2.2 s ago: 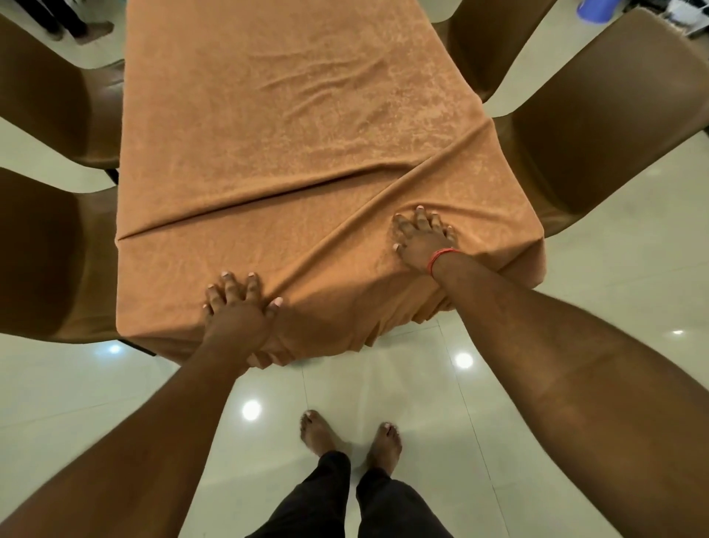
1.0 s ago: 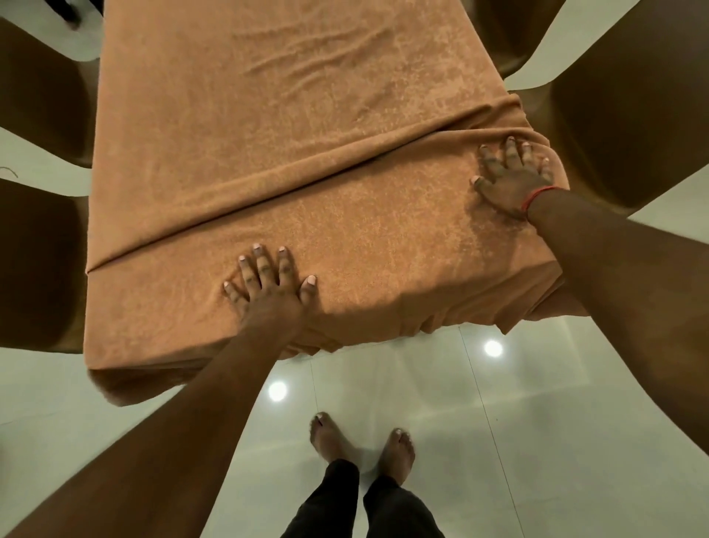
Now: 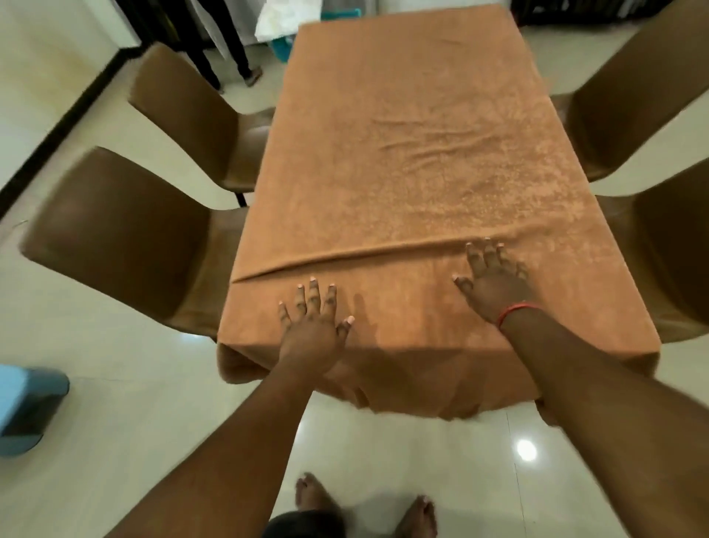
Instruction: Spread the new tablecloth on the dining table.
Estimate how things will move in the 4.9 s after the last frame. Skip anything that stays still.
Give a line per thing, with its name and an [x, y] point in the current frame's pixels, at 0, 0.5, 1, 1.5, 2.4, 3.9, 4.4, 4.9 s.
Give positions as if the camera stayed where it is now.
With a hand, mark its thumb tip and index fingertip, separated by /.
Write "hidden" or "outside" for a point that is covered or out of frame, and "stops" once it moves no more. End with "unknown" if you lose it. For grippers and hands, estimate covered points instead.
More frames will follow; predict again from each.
orange tablecloth: [421, 166] [229, 178] [229, 178] [229, 178] [229, 178] [319, 6] [337, 30] [312, 30]
left hand: [349, 314]/[329, 283] [42, 296]/[22, 266] outside outside [73, 1]/outside [267, 44]/[282, 50] [282, 55]/[292, 59] [270, 57]/[275, 67]
right hand: [456, 275]/[472, 245] [66, 305]/[88, 264] outside outside [83, 3]/outside [268, 50]/[276, 62] [283, 64]/[291, 75] [267, 59]/[271, 59]

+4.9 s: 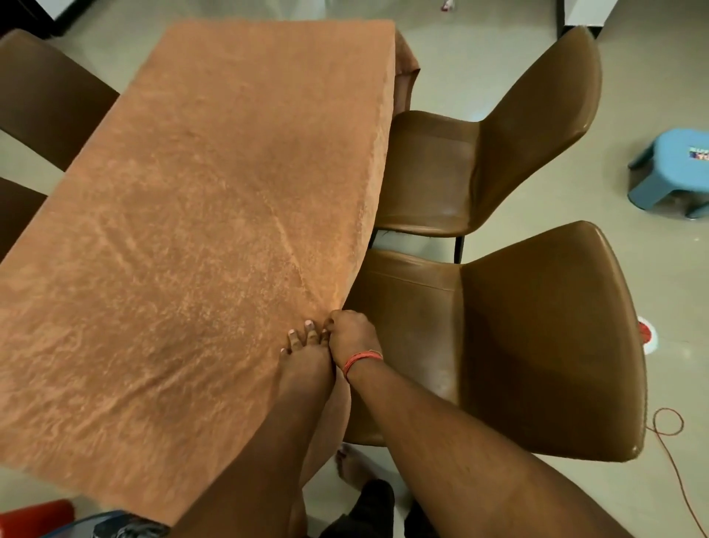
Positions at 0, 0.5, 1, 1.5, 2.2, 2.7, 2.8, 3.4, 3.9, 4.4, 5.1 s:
orange tablecloth: [227, 216] [225, 211] [186, 222] [142, 230] [141, 211] [104, 223] [90, 227] outside outside outside [10, 254]
left hand: [330, 359]/[324, 323] [331, 372]/[314, 336] [154, 397]/[131, 376] [75, 372]/[56, 355] [68, 394]/[46, 377] [35, 391]/[22, 367] [29, 387]/[21, 360] outside outside outside [29, 408]/[41, 366]
right hand: [332, 327]/[326, 333] [328, 343]/[322, 323] [204, 373]/[202, 338] [102, 384]/[101, 341] [92, 404]/[87, 359] [89, 416]/[102, 365] [72, 410]/[90, 360] [32, 452]/[49, 384] [7, 443]/[27, 387] [14, 444]/[16, 389] [111, 442]/[157, 402]

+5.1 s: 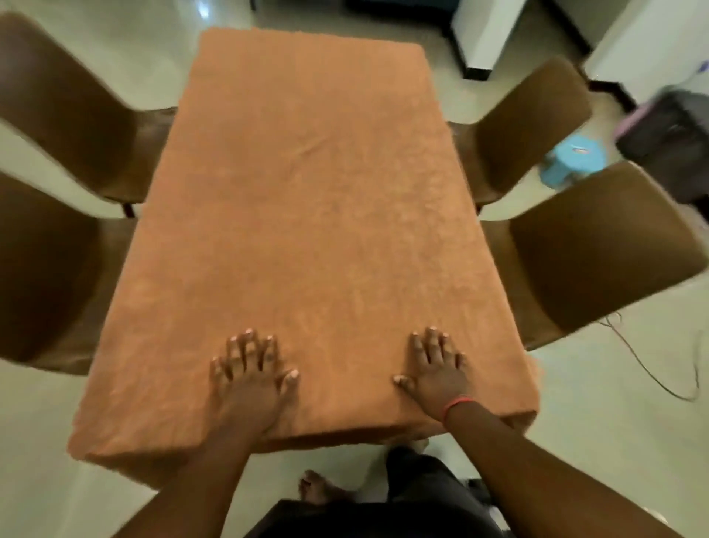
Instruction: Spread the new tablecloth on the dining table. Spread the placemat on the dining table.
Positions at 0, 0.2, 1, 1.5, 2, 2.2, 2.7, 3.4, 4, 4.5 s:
orange tablecloth: [310, 200] [326, 205] [337, 213] [354, 206] [386, 186] [407, 170] [415, 178] [506, 183] stops
left hand: [292, 370]/[270, 336] [305, 365]/[277, 334] [365, 369]/[349, 326] [396, 380]/[380, 337] [451, 350]/[426, 317] [481, 320]/[454, 291] [511, 295]/[476, 274] [702, 262]/[659, 245] outside outside
right hand: [398, 373]/[419, 332] [413, 380]/[433, 337] [433, 378]/[451, 332] [462, 390]/[481, 346] [486, 310]/[487, 277] [498, 304]/[491, 272] [519, 287]/[509, 254] [672, 257]/[637, 211] outside outside

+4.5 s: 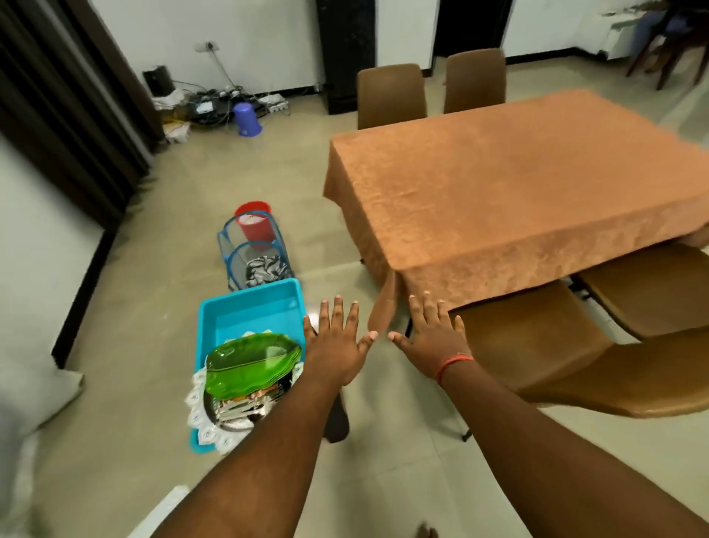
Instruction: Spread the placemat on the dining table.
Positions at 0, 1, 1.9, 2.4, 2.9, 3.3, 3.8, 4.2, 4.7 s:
left hand: [372, 329]/[353, 300] [206, 383]/[195, 384] [215, 379]/[214, 375] [195, 387]/[179, 385] [185, 419]/[149, 425] [115, 513]/[60, 528] outside outside outside
right hand: [392, 330]/[413, 294] [271, 358]/[287, 333] [276, 358]/[288, 341] [247, 352]/[253, 328] [213, 391]/[200, 361] [156, 460]/[140, 421] outside/[116, 497] outside outside

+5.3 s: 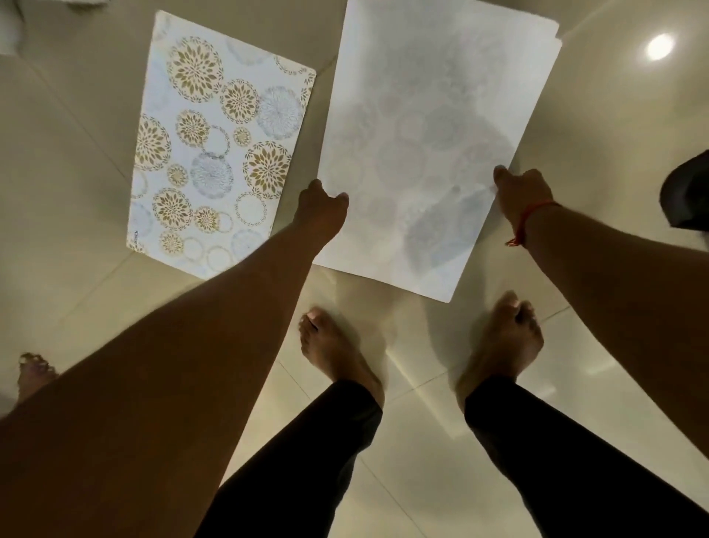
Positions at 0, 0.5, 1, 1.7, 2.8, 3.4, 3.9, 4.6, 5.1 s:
gold floral placemat: [213, 150] [213, 150] [213, 150] [213, 150] [391, 36] [639, 231] hidden hidden hidden
stack of white placemats: [427, 139] [425, 148] [424, 152] [243, 161] [249, 165] hidden hidden hidden hidden
left hand: [343, 194]/[317, 185] [337, 196]/[317, 188] [341, 204]/[334, 204] [147, 191]/[135, 186] [156, 232]/[161, 234] unknown
right hand: [500, 168]/[517, 183] [494, 174]/[507, 175] [494, 178]/[493, 183] [301, 191]/[310, 198] [315, 184]/[329, 164] unknown

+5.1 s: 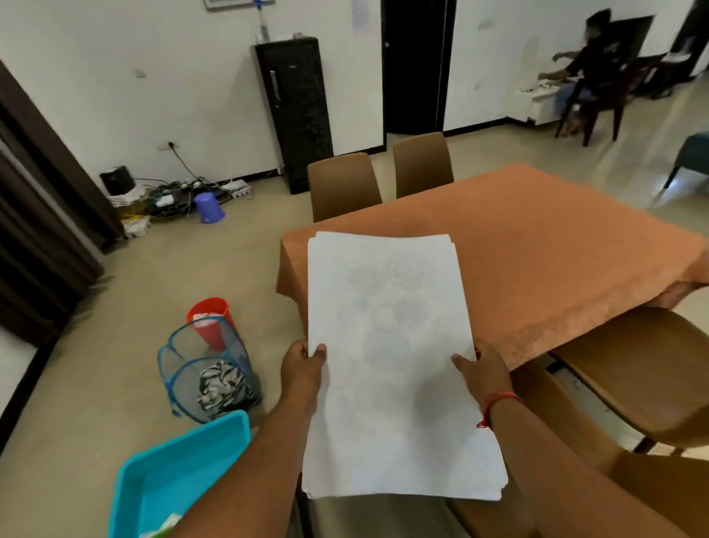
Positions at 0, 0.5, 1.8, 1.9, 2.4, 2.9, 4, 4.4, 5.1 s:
gold floral placemat: [377, 412] [358, 279] [382, 302] [381, 302] [393, 305] [390, 305] [401, 305] stops
stack of white placemats: [393, 364] [423, 320] [473, 332] [475, 332] [487, 334] [487, 333] [589, 383] [698, 447] outside
left hand: [323, 348]/[321, 353] [351, 293]/[355, 299] [379, 302]/[376, 286] [378, 315]/[373, 298] [386, 321]/[388, 300] [388, 311]/[388, 300] [494, 355]/[468, 359] [593, 365]/[593, 370] outside
right hand: [452, 355]/[462, 347] [476, 320]/[486, 317] [508, 353]/[515, 355] [508, 353]/[516, 355] [514, 357]/[527, 359] [517, 354]/[531, 352] [663, 370]/[670, 362] outside outside

